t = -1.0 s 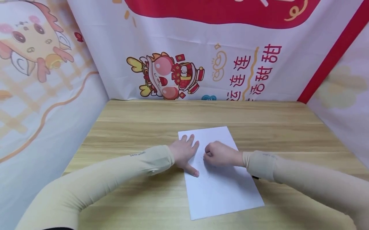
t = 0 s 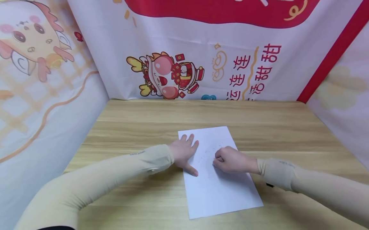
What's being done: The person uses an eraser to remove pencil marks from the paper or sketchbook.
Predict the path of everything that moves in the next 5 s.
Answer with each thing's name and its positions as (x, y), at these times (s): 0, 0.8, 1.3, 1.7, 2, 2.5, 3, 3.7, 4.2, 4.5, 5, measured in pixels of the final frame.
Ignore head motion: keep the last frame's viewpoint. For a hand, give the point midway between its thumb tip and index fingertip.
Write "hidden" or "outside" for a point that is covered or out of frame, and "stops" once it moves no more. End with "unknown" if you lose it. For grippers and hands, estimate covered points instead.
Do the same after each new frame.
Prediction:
small white eraser: hidden (227, 139) (225, 141) (224, 144) (225, 145) (229, 140) (237, 140) (247, 140) (253, 142) (253, 140) (255, 137)
right hand: (215, 161) (225, 141) (221, 144) (221, 144) (222, 144) (227, 142) (233, 143) (243, 144) (248, 145) (249, 144) (251, 142)

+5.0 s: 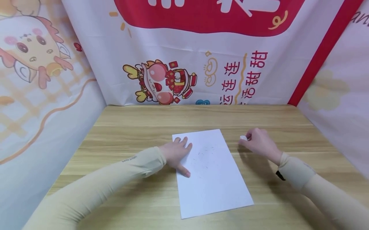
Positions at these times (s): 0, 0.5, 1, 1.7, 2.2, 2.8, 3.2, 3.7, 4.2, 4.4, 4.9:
white sheet of paper: (209, 171) (209, 171) (209, 171) (208, 171) (207, 170) (207, 170) (207, 170) (202, 163) (194, 151) stops

